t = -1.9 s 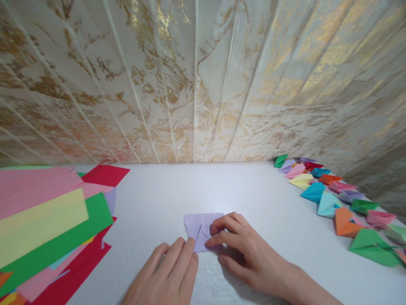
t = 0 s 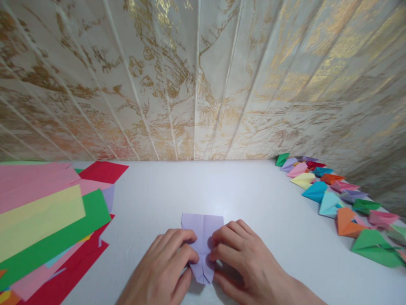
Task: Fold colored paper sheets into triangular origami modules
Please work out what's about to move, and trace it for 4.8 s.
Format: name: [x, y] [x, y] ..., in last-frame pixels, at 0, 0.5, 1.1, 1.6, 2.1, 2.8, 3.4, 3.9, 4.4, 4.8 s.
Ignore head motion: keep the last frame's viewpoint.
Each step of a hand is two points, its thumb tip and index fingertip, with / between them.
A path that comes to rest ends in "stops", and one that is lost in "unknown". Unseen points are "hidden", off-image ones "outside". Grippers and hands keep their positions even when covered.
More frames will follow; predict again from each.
lavender folded origami paper: [202, 244] [202, 236] [202, 235] [203, 235] [204, 234] [204, 232] [204, 233] [207, 228] stops
left hand: [180, 259]/[194, 269] [186, 252]/[194, 260] [191, 245]/[187, 255] [195, 246]/[193, 242] [192, 245]/[196, 241] [184, 256]/[205, 247] [208, 288]/[204, 250] [208, 289]/[207, 251] [207, 287]/[206, 254] [210, 283]/[206, 255]
right hand: [215, 269]/[209, 266] [212, 257]/[212, 263] [209, 251]/[217, 255] [212, 250]/[208, 235] [218, 258]/[209, 267] [221, 263]/[205, 248] [217, 257]/[203, 249] [217, 253]/[213, 258] [219, 258]/[210, 258] [217, 240]/[216, 250]

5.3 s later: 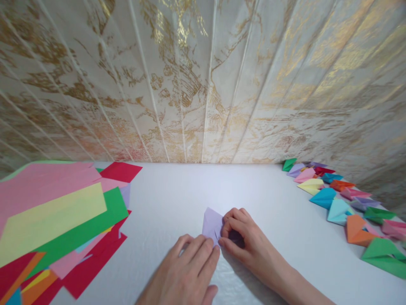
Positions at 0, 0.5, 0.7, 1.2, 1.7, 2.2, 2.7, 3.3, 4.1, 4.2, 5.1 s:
lavender folded origami paper: [214, 228] [217, 228] [215, 227] [214, 229] [209, 227] [205, 228] [205, 227] [204, 225] [202, 226] [202, 224] [214, 234]
left hand: [218, 278]/[220, 250] [218, 284]/[219, 250] [217, 285]/[221, 249] [223, 282]/[218, 252] [202, 265]/[215, 242] [205, 253]/[210, 248] [200, 238]/[201, 245] [198, 232]/[198, 242] [180, 239]/[201, 236] [185, 251]/[208, 239] [197, 261]/[212, 254]
right hand: [223, 238]/[224, 244] [240, 240]/[223, 233] [232, 241]/[221, 230] [242, 241]/[228, 231] [225, 249]/[214, 241] [219, 249]/[214, 251] [217, 243]/[214, 250] [217, 239]/[207, 242] [218, 259]/[210, 249] [215, 261]/[210, 252] [230, 231]/[218, 236]

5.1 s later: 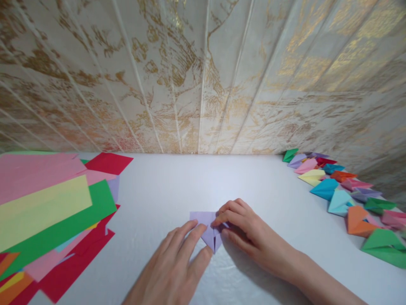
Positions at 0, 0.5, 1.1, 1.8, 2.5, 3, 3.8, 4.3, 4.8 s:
lavender folded origami paper: [211, 229] [216, 232] [215, 241] [213, 241] [214, 241] [218, 242] [215, 239] [213, 238] [229, 249]
left hand: [191, 258]/[208, 250] [196, 261]/[212, 254] [198, 261]/[208, 260] [201, 264]/[208, 260] [199, 264]/[213, 258] [198, 271]/[216, 254] unknown
right hand: [228, 225]/[215, 231] [225, 228]/[220, 237] [228, 239]/[219, 250] [218, 249]/[222, 256] [227, 243]/[220, 250] [237, 265]/[223, 248] [238, 260]/[220, 261] [222, 268]/[215, 252] [223, 253]/[216, 227]

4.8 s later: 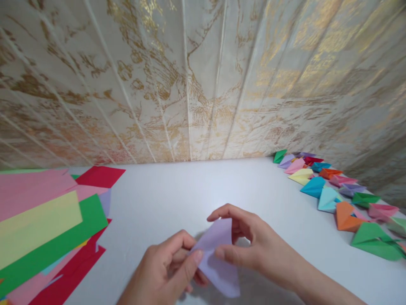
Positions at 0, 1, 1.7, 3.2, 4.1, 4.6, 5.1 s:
lavender folded origami paper: [219, 257] [216, 262] [207, 242] [208, 246] [208, 247] [214, 235] [218, 241]
left hand: [208, 253]/[201, 271] [204, 256]/[200, 267] [199, 243]/[201, 246] [191, 242]/[194, 251] [184, 261]/[206, 247] [189, 262]/[206, 248] [190, 263]/[205, 249]
right hand: [212, 261]/[207, 235] [196, 258]/[210, 261] [210, 242]/[203, 231] [211, 239]/[208, 248] [213, 234]/[203, 241] [215, 259]/[206, 252] [241, 265]/[234, 257]

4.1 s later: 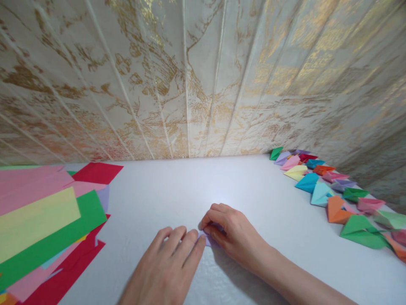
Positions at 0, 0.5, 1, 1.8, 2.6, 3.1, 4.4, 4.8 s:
lavender folded origami paper: [207, 238] [212, 227] [216, 232] [210, 238] [214, 252] [210, 253] [219, 260] [209, 258]
left hand: [183, 251]/[205, 238] [188, 252]/[204, 239] [189, 253]/[204, 240] [193, 234]/[201, 239] [200, 245]/[201, 249] [195, 246]/[201, 253] unknown
right hand: [211, 227]/[202, 233] [213, 249]/[205, 243] [238, 254]/[231, 247] [207, 253]/[202, 235] [213, 244]/[208, 246] [211, 248]/[210, 253] [221, 246]/[215, 244] [216, 255]/[209, 260]

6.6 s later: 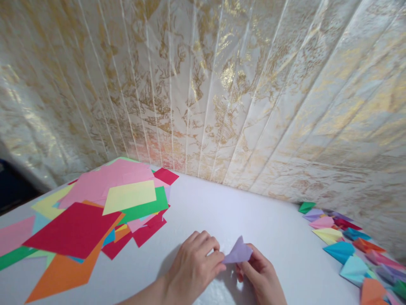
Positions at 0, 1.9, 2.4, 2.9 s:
lavender folded origami paper: [238, 252] outside outside hidden
left hand: [221, 265]/[225, 269] [232, 284]/[234, 286] unknown
right hand: [236, 257]/[235, 262] outside outside unknown

